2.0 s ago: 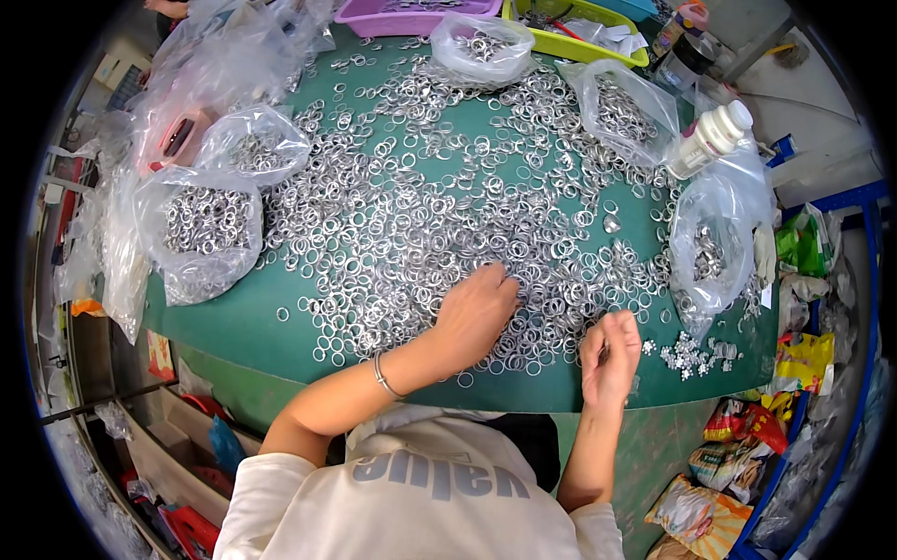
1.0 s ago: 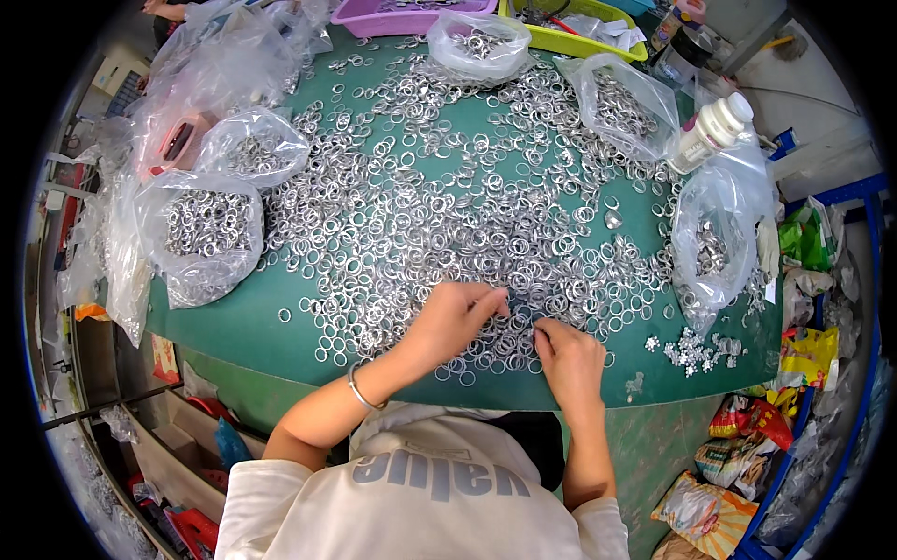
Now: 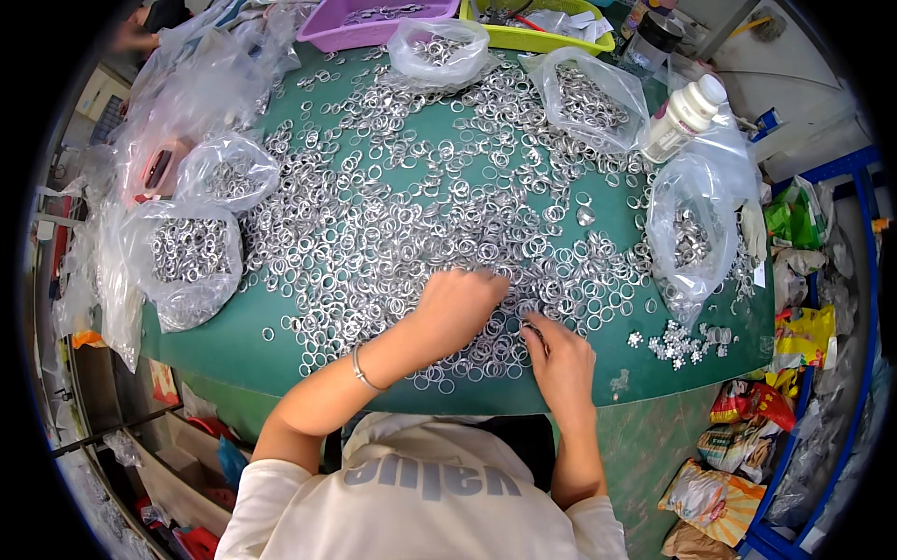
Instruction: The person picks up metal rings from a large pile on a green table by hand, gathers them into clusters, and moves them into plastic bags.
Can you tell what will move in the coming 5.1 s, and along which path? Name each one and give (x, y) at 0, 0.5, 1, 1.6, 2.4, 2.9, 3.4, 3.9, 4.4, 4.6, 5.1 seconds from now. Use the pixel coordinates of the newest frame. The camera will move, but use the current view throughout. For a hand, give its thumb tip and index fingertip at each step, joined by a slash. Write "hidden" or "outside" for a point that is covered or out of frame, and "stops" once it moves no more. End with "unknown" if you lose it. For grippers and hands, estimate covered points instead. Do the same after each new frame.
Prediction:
bunch of silver metal rings: hidden (599, 334) (599, 322) (599, 308) (602, 311) (586, 321) (616, 317) (587, 320) (607, 317) (598, 311) (594, 317)
bunch of silver metal rings: hidden hidden (504, 277) (521, 267) (497, 283) (492, 293) (486, 282) (480, 269) (516, 278) (486, 267) (481, 271)
left hand: (487, 295)/(498, 284) (517, 282)/(504, 280) (516, 248)/(530, 258) (532, 263)/(536, 255) (512, 256)/(518, 274) (519, 266)/(513, 282) (522, 285)/(523, 279) (500, 232)/(492, 261) (526, 278)/(530, 276) (505, 239)/(496, 257) (510, 265)/(523, 267)
right hand: (532, 326)/(537, 307) (602, 302)/(596, 294) (551, 295)/(556, 283) (572, 291)/(577, 284) (579, 294)/(573, 291) (558, 309)/(560, 293) (594, 310)/(592, 309) (570, 310)/(575, 301) (631, 290)/(613, 281) (575, 290)/(572, 284) (597, 285)/(589, 287)

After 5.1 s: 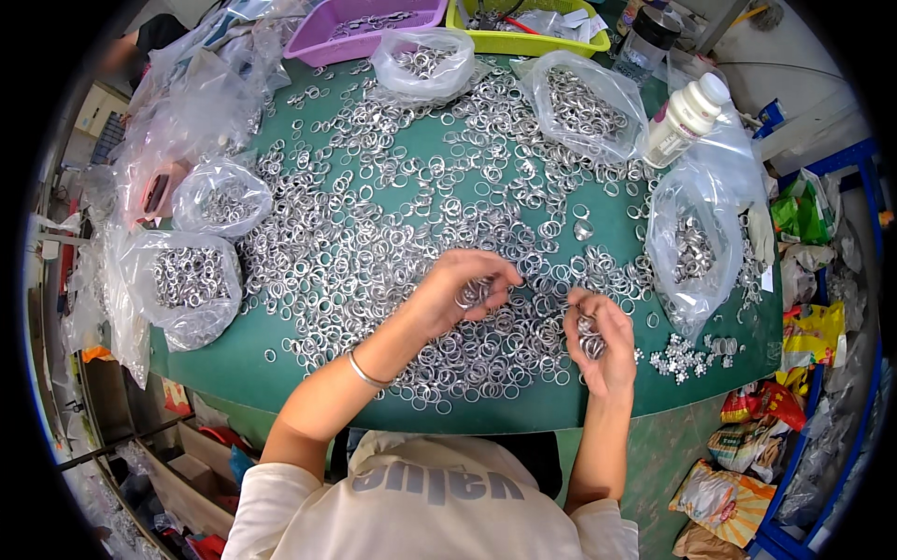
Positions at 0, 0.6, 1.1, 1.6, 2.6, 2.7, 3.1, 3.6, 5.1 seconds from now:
bunch of silver metal rings: (590, 337) (576, 338) (585, 322) (603, 334) (490, 362) (482, 361) (446, 359) (247, 276) hidden
bunch of silver metal rings: (474, 293) (511, 299) (490, 299) hidden hidden hidden hidden hidden hidden
left hand: (503, 286)/(517, 287) (522, 304)/(522, 302) (518, 304)/(524, 301) (537, 325)/(537, 317) (488, 306)/(516, 304) (472, 314)/(487, 315) (444, 310)/(457, 314) (223, 270)/(225, 258) (204, 305)/(198, 327)
right hand: (593, 304)/(584, 307) (584, 310)/(582, 328) (565, 300)/(564, 294) (617, 306)/(607, 313) (454, 344)/(452, 338) (448, 341)/(446, 332) (410, 349)/(406, 344) (465, 331)/(456, 339) (286, 298)/(302, 280)

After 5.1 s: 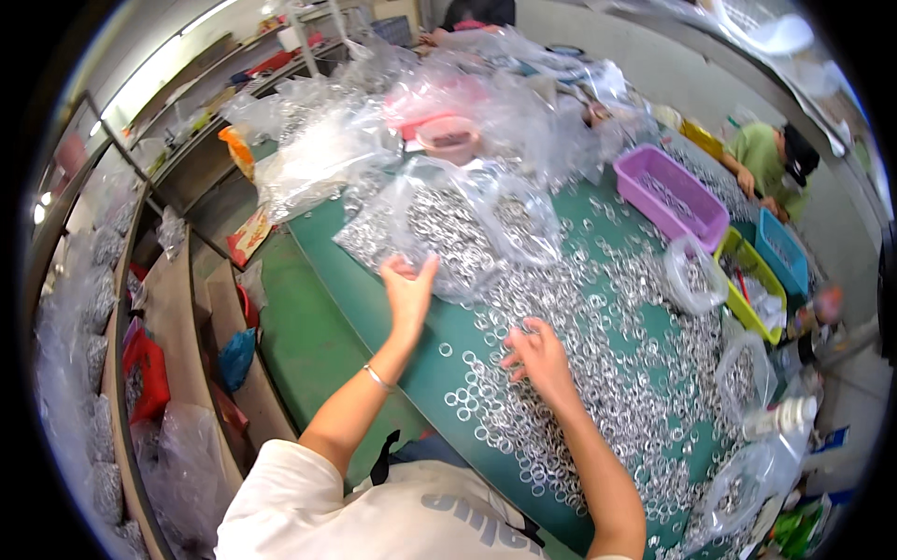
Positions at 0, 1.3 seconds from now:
left hand: (429, 258)/(398, 260) (400, 196)/(408, 163)
right hand: (515, 333)/(522, 328) (492, 264)/(501, 278)

